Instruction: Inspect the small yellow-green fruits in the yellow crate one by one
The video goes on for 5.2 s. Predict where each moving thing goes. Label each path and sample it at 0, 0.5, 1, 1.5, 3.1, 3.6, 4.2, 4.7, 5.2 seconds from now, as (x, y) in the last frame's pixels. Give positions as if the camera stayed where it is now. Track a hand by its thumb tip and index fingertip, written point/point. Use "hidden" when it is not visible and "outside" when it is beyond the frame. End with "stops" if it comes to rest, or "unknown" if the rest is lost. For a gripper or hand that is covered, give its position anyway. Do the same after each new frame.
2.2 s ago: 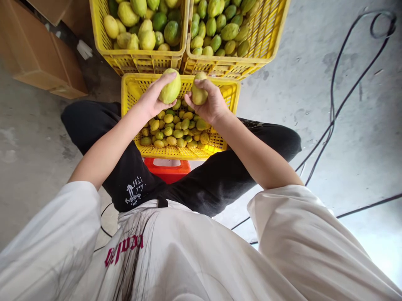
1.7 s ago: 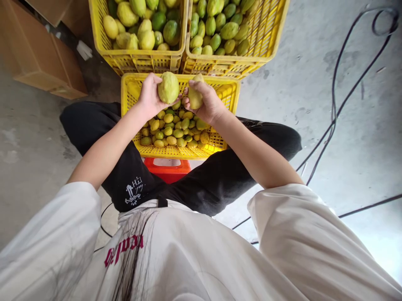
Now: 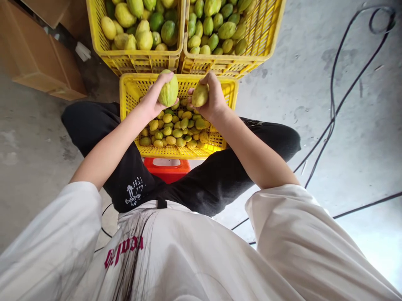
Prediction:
large bumpy yellow-green lemon: (168, 89) (167, 87) (167, 91) (171, 90) (167, 110) (169, 115) (150, 47) (157, 16) (157, 16)
elongated yellowish lemon: (200, 95) (199, 97) (196, 100) (194, 92) hidden (218, 16) stops
left hand: (168, 72)/(171, 79) (171, 75)/(171, 78) (177, 84)/(172, 85) (170, 82)/(173, 83) (179, 108)/(172, 103) (177, 119)/(174, 108) (155, 64)/(143, 20) (161, 127)/(163, 120) (141, 132)/(141, 128)
right hand: (198, 76)/(202, 82) (189, 74)/(199, 79) (179, 86)/(189, 86) (186, 80)/(185, 85) (180, 135)/(171, 129) (185, 108)/(182, 93) (194, 103)/(189, 98) (195, 109)/(190, 104) (198, 117)/(196, 112)

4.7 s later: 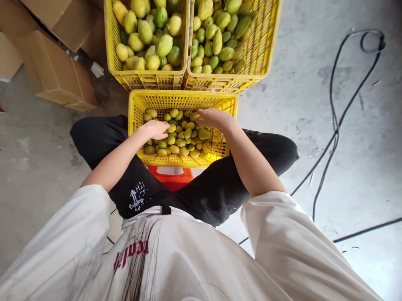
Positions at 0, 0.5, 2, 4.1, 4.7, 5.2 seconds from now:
large round yellow-green lemon: hidden hidden hidden (154, 146) (179, 138) (177, 110)
small green lemon: hidden hidden hidden hidden (195, 125) (221, 111)
left hand: (166, 137)/(168, 130) (147, 141)/(146, 137) (156, 149)/(150, 139) (152, 148)/(159, 137) (178, 146)/(194, 123) (170, 83)/(182, 90)
right hand: (198, 121)/(194, 116) (201, 128)/(199, 124) (205, 125)/(203, 124) (194, 128)/(189, 123) (199, 124)/(192, 115) (216, 93)/(211, 103)

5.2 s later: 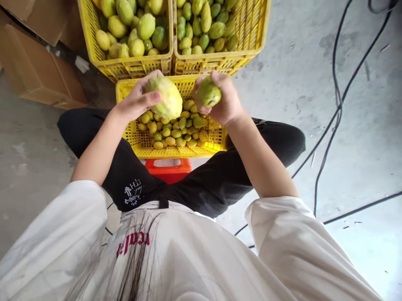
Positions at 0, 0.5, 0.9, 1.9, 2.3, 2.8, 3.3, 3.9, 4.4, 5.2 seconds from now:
large round yellow-green lemon: (165, 98) (154, 114) (167, 119) (171, 121) (166, 108) (165, 112) (158, 105) (163, 103) (169, 119) (168, 118)
small green lemon: (209, 93) (207, 118) (193, 121) (195, 121) (194, 112) (190, 122) (194, 117) (193, 109) (190, 121) (189, 121)
left hand: (153, 68)/(167, 74) (145, 86)/(163, 99) (159, 96)/(177, 105) (169, 100)/(179, 103) (153, 90)/(168, 90) (157, 91)/(174, 92) (158, 95)/(164, 89) (152, 93)/(163, 90) (167, 104)/(172, 108) (164, 102)/(171, 105)
right hand: (200, 73)/(198, 86) (205, 100)/(202, 102) (186, 117)/(189, 110) (187, 120)/(189, 110) (201, 97)/(193, 96) (184, 110)/(188, 108) (190, 103)/(187, 105) (197, 98)/(192, 100) (181, 115)/(184, 109) (184, 106)/(185, 108)

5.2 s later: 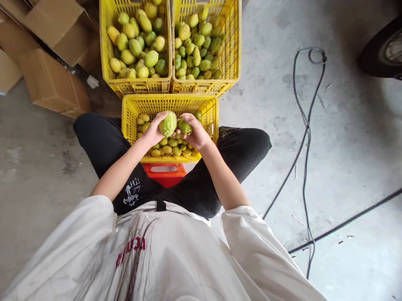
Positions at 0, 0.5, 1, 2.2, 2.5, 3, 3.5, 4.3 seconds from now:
large round yellow-green lemon: (168, 124) (161, 118) (167, 122) (170, 119) (167, 122) stops
small green lemon: (185, 126) (191, 119) (188, 122) (195, 116) (197, 118) (192, 117) (192, 121) (187, 123)
left hand: (165, 111)/(171, 114) (157, 105)/(161, 104) (162, 109)/(171, 112) (164, 108)/(171, 107) (168, 111)/(169, 107) (162, 112)/(171, 108) (167, 111)/(173, 111) (165, 108)/(171, 105)
right hand: (182, 113)/(182, 116) (192, 108)/(193, 110) (187, 111)/(188, 112) (199, 104)/(198, 108) (194, 110)/(196, 110) (193, 111)/(192, 109) (187, 113)/(190, 112) (181, 116)/(184, 114)

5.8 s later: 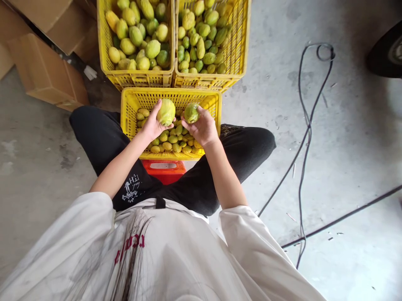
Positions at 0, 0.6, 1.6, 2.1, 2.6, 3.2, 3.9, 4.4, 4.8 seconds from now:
small green lemon: (192, 113) (193, 117) (189, 115) (187, 121) (191, 117) (192, 115) (194, 118) stops
left hand: (160, 96)/(171, 101) (163, 100)/(171, 100) (160, 99)/(169, 99) (165, 108)/(172, 102) (162, 101)/(168, 101) (167, 104)/(169, 100) (159, 102)/(170, 103) (162, 101)/(167, 100) (159, 104)/(166, 100)
right hand: (195, 104)/(191, 107) (197, 104)/(193, 108) (192, 107)/(188, 105) (185, 109)/(186, 111) (191, 103)/(190, 109) (195, 104)/(192, 110) (190, 108)/(194, 110) stops

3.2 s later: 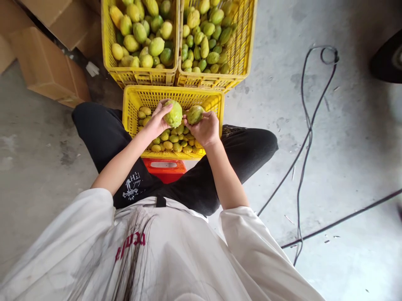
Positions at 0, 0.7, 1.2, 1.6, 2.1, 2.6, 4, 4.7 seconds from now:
small green lemon: (195, 115) (196, 117) (193, 116) (194, 119) (193, 118) (195, 118) (191, 117) (187, 119)
left hand: (170, 103)/(171, 98) (162, 100)/(172, 101) (165, 99)/(169, 98) (161, 102)/(169, 99) (161, 99)/(169, 96) (162, 99)/(170, 96) (162, 101)/(173, 100) (164, 96)/(169, 96)
right hand: (198, 103)/(195, 109) (193, 106)/(196, 109) (194, 105)/(193, 107) (193, 106)/(192, 106) (195, 105)/(194, 110) (193, 106)/(193, 112) (192, 105)/(190, 107) (186, 106)/(184, 110)

